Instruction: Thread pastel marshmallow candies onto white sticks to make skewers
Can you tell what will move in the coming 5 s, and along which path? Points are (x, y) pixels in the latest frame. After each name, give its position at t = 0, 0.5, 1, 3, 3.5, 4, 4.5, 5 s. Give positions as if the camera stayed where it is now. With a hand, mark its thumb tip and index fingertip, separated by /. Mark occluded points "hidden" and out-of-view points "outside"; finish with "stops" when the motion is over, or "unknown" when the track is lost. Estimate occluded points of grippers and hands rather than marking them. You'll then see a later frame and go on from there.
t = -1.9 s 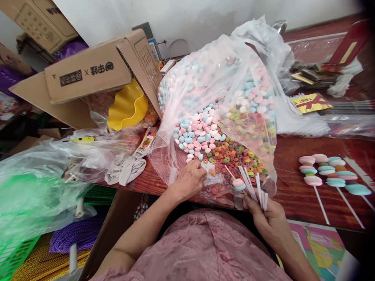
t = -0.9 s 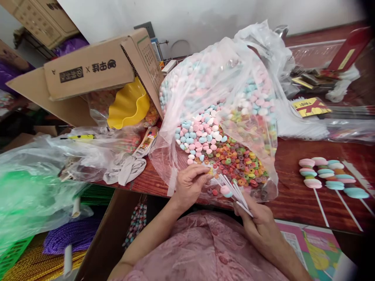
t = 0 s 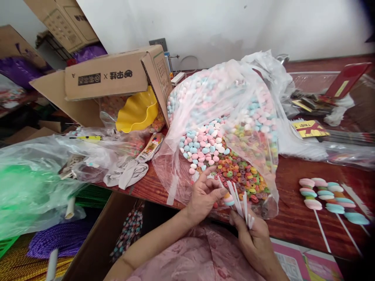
bunch of white sticks: (241, 205) (270, 206) (263, 205) (270, 210) (275, 209) (247, 202) (234, 203) (244, 204)
skewer with blue and white marshmallows: (229, 200) (253, 197) (246, 195) (250, 199) (253, 196) (230, 193) (221, 198) (232, 199)
yellow candy ring: (227, 195) (250, 191) (244, 190) (248, 193) (252, 190) (229, 187) (218, 193) (229, 194)
blue marshmallow: hidden hidden hidden hidden hidden (206, 176) (198, 181) (215, 177)
left hand: (227, 191)/(215, 166) (214, 148)/(218, 148) (217, 152)/(222, 154) (225, 154)/(230, 153) (227, 151)/(231, 150) (207, 176)/(211, 173) (202, 185)/(201, 173) (220, 183)/(214, 171)
right hand: (235, 214)/(228, 213) (257, 212)/(252, 204) (253, 211)/(245, 204) (250, 210)/(247, 206) (253, 210)/(251, 207) (229, 207)/(231, 208) (226, 213)/(221, 206) (245, 217)/(234, 210)

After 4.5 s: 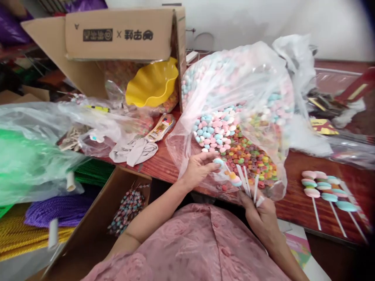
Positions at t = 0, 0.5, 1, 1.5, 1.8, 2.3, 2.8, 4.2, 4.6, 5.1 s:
bunch of white sticks: (250, 186) (257, 187) (252, 182) (252, 188) (256, 182) (258, 175) (253, 178) (287, 189) (282, 192) (255, 182)
skewer with blue and white marshmallows: (236, 180) (246, 182) (243, 184) (233, 183) (236, 180) (239, 171) (238, 174) (265, 178) (261, 181) (239, 178)
yellow candy ring: (233, 176) (243, 178) (239, 179) (230, 177) (232, 174) (236, 166) (235, 169) (265, 173) (260, 177) (237, 174)
blue marshmallow: (218, 162) (234, 161) (230, 166) (228, 165) (230, 163) (234, 159) (236, 161) (262, 166) (257, 170) (232, 167)
left hand: (224, 166)/(220, 155) (240, 166)/(232, 155) (228, 167)/(238, 164) (227, 165)/(237, 161) (225, 166)/(238, 164) (231, 165)/(238, 155) (236, 161)/(237, 155) (239, 170)/(239, 170) (231, 172)/(233, 176) (233, 155)/(229, 151)
right hand: (241, 194)/(234, 188) (258, 198)/(246, 192) (252, 197)/(250, 199) (239, 198)/(236, 197) (240, 194)/(237, 192) (246, 184)/(239, 182) (245, 187)/(238, 184) (268, 191)/(263, 191) (265, 195)/(260, 192) (248, 190)/(245, 198)

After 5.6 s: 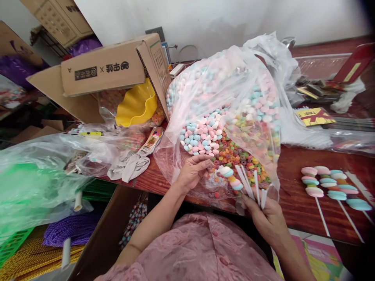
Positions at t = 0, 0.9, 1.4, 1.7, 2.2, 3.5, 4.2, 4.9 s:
bunch of white sticks: (252, 187) (247, 188) (242, 185) (243, 188) (279, 196) (245, 194) (267, 192) (261, 195)
skewer with blue and white marshmallows: (234, 183) (231, 186) (226, 182) (227, 183) (256, 187) (229, 188) (250, 187) (247, 189)
yellow candy ring: (232, 179) (228, 183) (224, 180) (224, 181) (254, 185) (226, 186) (249, 185) (245, 187)
blue marshmallow: (227, 173) (224, 180) (221, 174) (221, 176) (250, 179) (223, 183) (246, 181) (242, 184)
dark red candy ring: hidden hidden hidden hidden hidden (216, 175) (241, 174) (238, 177)
left hand: (213, 162)/(212, 159) (229, 174)/(223, 157) (224, 179)/(221, 164) (223, 173)/(224, 170) (237, 192)/(238, 189) (220, 176)/(222, 176) (203, 149)/(205, 152) (195, 159)/(200, 161)
right hand: (243, 197)/(238, 195) (238, 198)/(233, 197) (233, 196)/(231, 203) (235, 198)/(231, 201) (263, 204)/(259, 201) (237, 205)/(230, 196) (254, 201)/(250, 193) (252, 202)/(245, 196)

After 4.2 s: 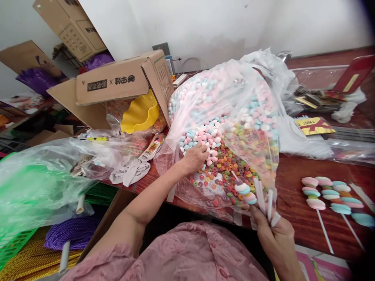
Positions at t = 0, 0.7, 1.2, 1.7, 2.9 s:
bunch of white sticks: (265, 202) (259, 205) (255, 204) (253, 204) (234, 200)
skewer with blue and white marshmallows: (248, 197) (245, 198) (241, 199) (241, 199) (219, 195)
yellow candy ring: (247, 194) (243, 196) (239, 198) (238, 197) (220, 194)
blue marshmallow: (244, 190) (240, 192) (236, 194) (235, 193) (217, 191)
dark red candy ring: (239, 183) (236, 186) (232, 187) (231, 187) (212, 184)
left hand: (203, 156)/(204, 159) (194, 165)/(199, 168) (200, 169)/(201, 168) (200, 170)/(204, 168) (203, 173)/(201, 163)
right hand: (252, 211)/(248, 203) (250, 212)/(243, 205) (249, 214)/(242, 207) (247, 213)/(240, 204) (229, 209)/(221, 203)

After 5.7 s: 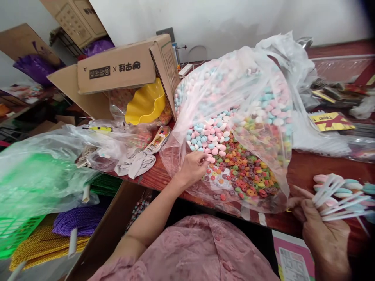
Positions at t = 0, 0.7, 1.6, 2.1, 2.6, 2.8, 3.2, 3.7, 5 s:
bunch of white sticks: (335, 203) (335, 213) (254, 195) (242, 194) (246, 192) (248, 192) (237, 195) (248, 192) (257, 189)
skewer with pink marshmallows: hidden hidden (235, 186) (232, 189) (231, 188) (230, 191) (229, 197) (231, 189) (245, 188)
pink marshmallow: hidden (211, 158) (217, 169) (215, 172) (218, 171) (216, 172) (219, 174) (222, 171) (245, 188)
left hand: (205, 161)/(207, 161) (210, 158)/(210, 160) (225, 176)/(220, 165) (222, 178)/(221, 167) (222, 173)/(221, 169) (221, 174)/(221, 171) (219, 179)/(227, 176) (225, 177)/(228, 167) (219, 161)/(219, 165)
right hand: (298, 197)/(293, 191) (299, 204)/(298, 201) (250, 206)/(245, 205) (240, 202)/(242, 212) (240, 202)/(236, 207) (239, 203)/(236, 208) (235, 205)/(231, 206) (237, 204)/(237, 208) (253, 198)/(248, 195)

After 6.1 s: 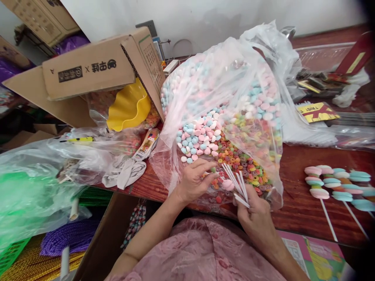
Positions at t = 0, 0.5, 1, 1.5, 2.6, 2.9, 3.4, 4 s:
bunch of white sticks: (238, 187) (240, 193) (256, 188) (251, 189) (241, 190) (235, 189) (231, 189) (222, 189)
skewer with pink marshmallows: (228, 185) (231, 192) (239, 187) (238, 191) (230, 190) (226, 189) (225, 190) (213, 187)
pink marshmallow: (228, 185) (231, 192) (239, 188) (238, 191) (230, 190) (226, 189) (226, 190) (213, 187)
green candy ring: (213, 169) (220, 180) (235, 181) (233, 184) (225, 184) (221, 183) (220, 186) (210, 181)
left hand: (217, 173)/(219, 165) (221, 173)/(218, 174) (207, 169)/(209, 171) (195, 165)/(197, 167) (209, 170)/(212, 162) (209, 173)/(211, 170) (207, 174)/(215, 173) (203, 170)/(211, 168)
right hand: (240, 196)/(232, 193) (241, 201)/(235, 198) (243, 195)/(242, 195) (243, 201)/(240, 197) (239, 197)/(233, 195) (238, 200)/(230, 194) (240, 203)/(230, 198) (225, 197)/(217, 195)

